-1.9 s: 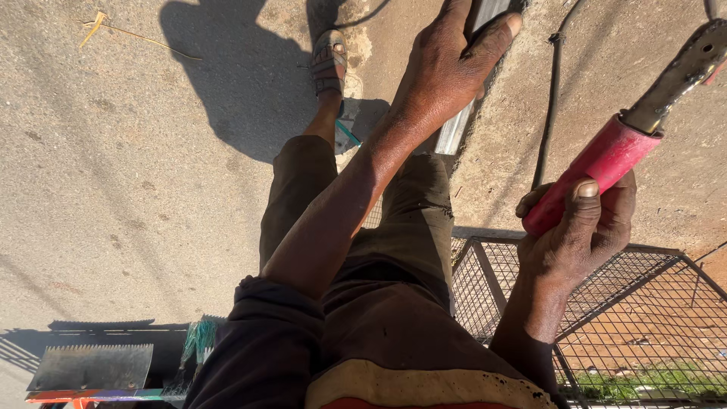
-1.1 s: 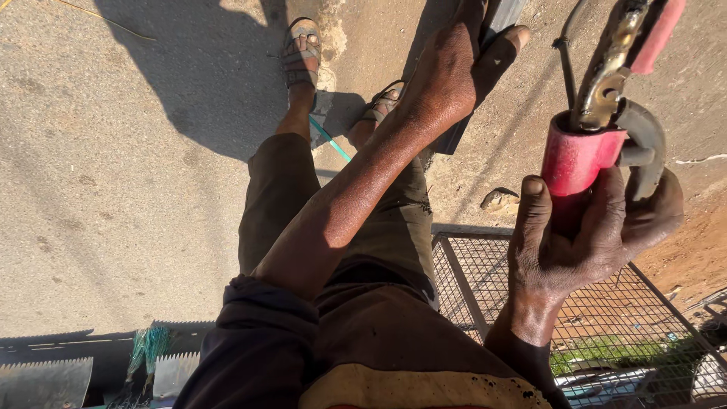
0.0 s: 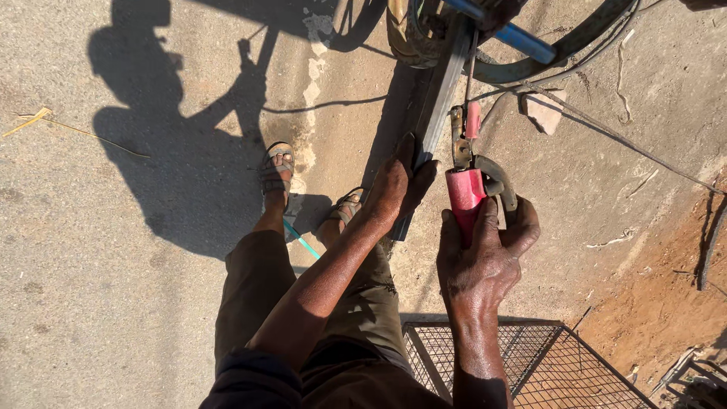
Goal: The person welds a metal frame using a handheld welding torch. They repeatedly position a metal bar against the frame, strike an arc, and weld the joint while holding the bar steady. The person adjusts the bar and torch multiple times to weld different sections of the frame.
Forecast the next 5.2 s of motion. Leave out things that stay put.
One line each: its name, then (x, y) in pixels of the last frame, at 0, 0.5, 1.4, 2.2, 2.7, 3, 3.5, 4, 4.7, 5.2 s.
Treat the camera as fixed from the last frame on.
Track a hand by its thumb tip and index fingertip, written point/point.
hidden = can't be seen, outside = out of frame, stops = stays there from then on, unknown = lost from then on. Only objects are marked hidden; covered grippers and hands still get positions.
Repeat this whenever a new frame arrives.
red-handled welding electrode holder: (465, 180) (476, 189) (481, 180) (507, 219) (534, 215) (541, 218) (472, 204) (478, 185) (452, 182) (447, 180)
grey square metal bar: (434, 114) (439, 133) (428, 112) (412, 120) (385, 168) (416, 163) (427, 170) (434, 164) (434, 161) (445, 134)
thin welding electrode rod: (470, 68) (478, 94) (475, 68) (477, 101) hidden hidden hidden hidden hidden (398, 96)
left hand: (432, 164)/(416, 147) (441, 167)/(429, 143) (422, 150)/(405, 122) (404, 153)/(385, 118) (393, 164)/(387, 149) (402, 164)/(397, 145) (397, 170)/(396, 149) (402, 166)/(396, 136) stops
right hand: (447, 219)/(490, 197) (462, 230)/(503, 205) (464, 218)/(510, 192) (489, 250)/(526, 228) (546, 247)/(540, 228) (548, 210)/(535, 203) (489, 185)/(475, 183) (476, 184)/(462, 177) (438, 204)/(441, 194) (437, 206)/(436, 200)

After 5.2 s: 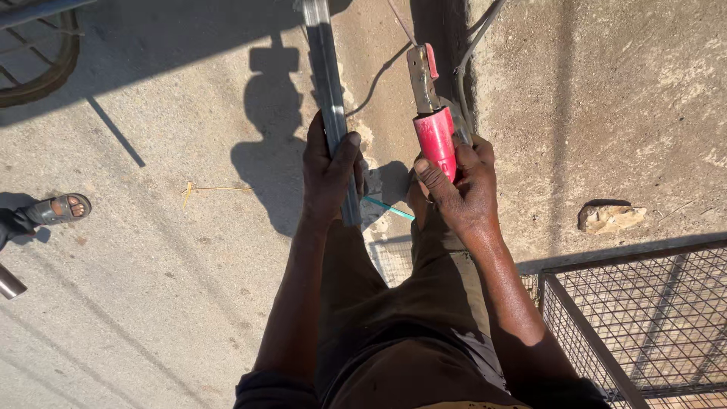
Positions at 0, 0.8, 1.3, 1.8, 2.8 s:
red-handled welding electrode holder: (433, 123) (609, 207) (537, 237) (512, 197) (527, 164)
grey square metal bar: (331, 102) (316, 114) (350, 100) (331, 91) (331, 91)
thin welding electrode rod: (400, 19) (356, 42) (356, 42) (410, 64) (524, 110)
left hand: (355, 139)/(342, 109) (330, 175)/(306, 150) (333, 97)/(317, 85) unknown
right hand: (419, 166)/(436, 150) (570, 236)/(614, 199) (507, 247)/(529, 226) (497, 204)/(511, 180) (518, 172)/(534, 149)

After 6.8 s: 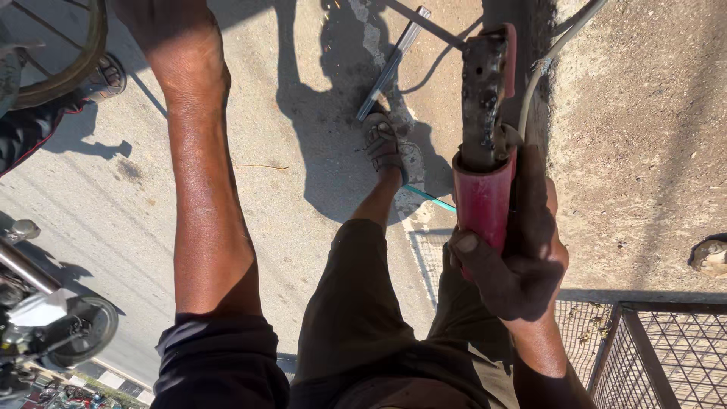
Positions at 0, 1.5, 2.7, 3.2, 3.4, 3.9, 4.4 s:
red-handled welding electrode holder: (484, 170) (460, 173) (451, 178) (447, 178) (449, 179) (449, 179) (442, 194)
thin welding electrode rod: (420, 20) (388, 16) (372, 5) (368, 4) outside outside (368, 12)
right hand: (469, 232)/(529, 152) (446, 236)/(499, 158) (441, 235)/(496, 157) (432, 237)/(499, 155) (430, 240)/(504, 156) (438, 239)/(506, 156) (422, 241)/(496, 174)

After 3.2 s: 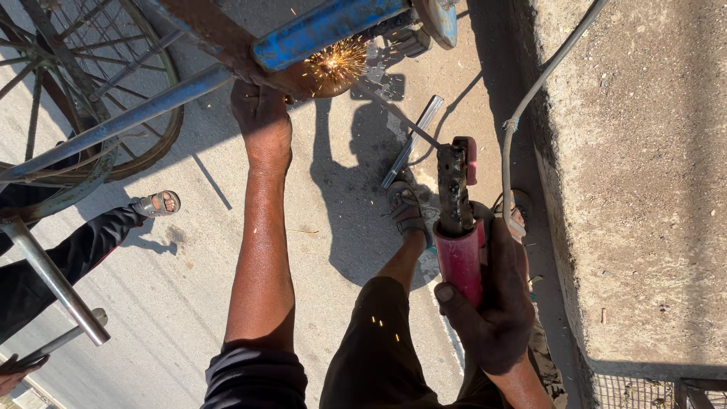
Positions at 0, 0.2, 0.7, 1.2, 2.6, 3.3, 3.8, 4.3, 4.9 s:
red-handled welding electrode holder: (458, 235) (459, 235) (460, 235) (455, 248) (462, 238) (479, 218) (464, 227) (465, 236) (560, 279)
thin welding electrode rod: (395, 111) (394, 108) (394, 109) (396, 116) (402, 114) (407, 101) (402, 106) (406, 104) (531, 141)
left hand: (271, 69)/(286, 74) (273, 69)/(288, 72) (271, 70)/(288, 82) (282, 86)/(280, 79) (281, 95)/(284, 85) (277, 92)/(279, 84) (283, 91)/(289, 89) (284, 84)/(290, 72) (369, 143)/(363, 139)
right hand: (448, 285)/(499, 218) (445, 286)/(502, 218) (453, 286)/(505, 218) (439, 289)/(497, 232) (449, 284)/(503, 220) (470, 277)/(516, 207) (454, 279)/(508, 211) (452, 282)/(509, 219) (525, 306)/(589, 270)

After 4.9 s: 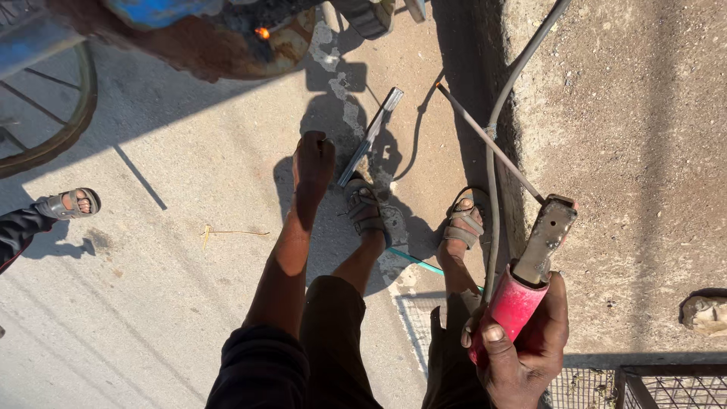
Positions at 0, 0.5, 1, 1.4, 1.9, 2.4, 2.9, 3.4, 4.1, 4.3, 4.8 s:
red-handled welding electrode holder: (524, 287) (570, 297) (587, 378) outside outside outside outside outside outside outside outside
grey square metal bar: (370, 136) (370, 136) (314, 186) (335, 230) (399, 217) (400, 227) (396, 238) (390, 236) (375, 237) (372, 224) (398, 210)
thin welding electrode rod: (491, 143) (550, 168) (548, 174) (535, 201) (494, 283) (437, 283) (382, 283) (327, 283) (261, 253) (236, 229) (211, 214)
left hand: (325, 142)/(319, 137) (370, 150)/(356, 143) (325, 215)/(334, 195) (312, 269)/(322, 209) (373, 270)/(367, 215) (347, 297)/(341, 241) (328, 315)/(322, 252) (347, 313)/(322, 256) (353, 304)/(325, 256) (358, 309)/(331, 258) (385, 309)/(366, 260)
right hand: (490, 319)/(551, 276) (533, 319)/(599, 294) outside/(650, 372) outside outside outside outside outside outside outside outside

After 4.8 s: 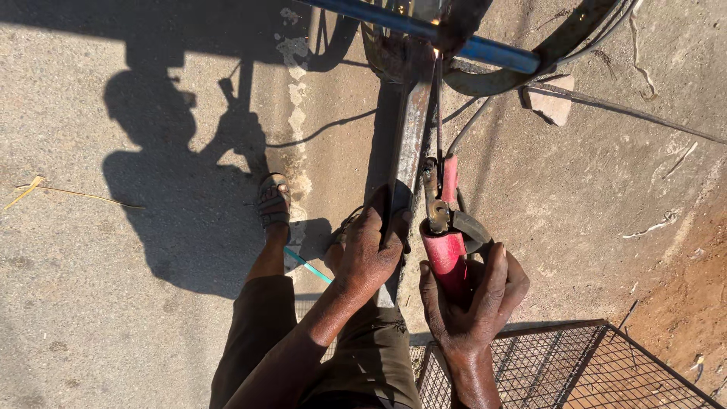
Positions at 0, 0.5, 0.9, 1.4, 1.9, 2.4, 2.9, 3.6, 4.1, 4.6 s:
red-handled welding electrode holder: (443, 236) (451, 228) (457, 226) (440, 232) (432, 228) (444, 223) (469, 216) (421, 219) (427, 219) (436, 220)
grey square metal bar: (407, 165) (402, 157) (399, 167) (393, 170) (394, 168) (403, 169) (398, 166) (395, 164) (392, 167) (397, 164)
thin welding electrode rod: (440, 100) (442, 99) (444, 101) (436, 111) (432, 105) (444, 105) (459, 99) (430, 103) (432, 103) (443, 104)
left hand: (395, 226)/(384, 193) (395, 217)/(382, 187) (395, 216)/(378, 188) (385, 210)/(377, 182) (383, 212)/(381, 184) (390, 208)/(384, 181) (397, 205)/(381, 176) (380, 218)/(382, 188) (391, 208)/(382, 186) (390, 212)/(383, 177)
right hand: (428, 269)/(503, 246) (428, 261)/(510, 234) (433, 261)/(516, 235) (427, 263)/(500, 242) (427, 261)/(488, 238) (426, 254)/(503, 233) (443, 254)/(527, 226) (414, 260)/(481, 233) (414, 260)/(488, 233) (421, 261)/(499, 240)

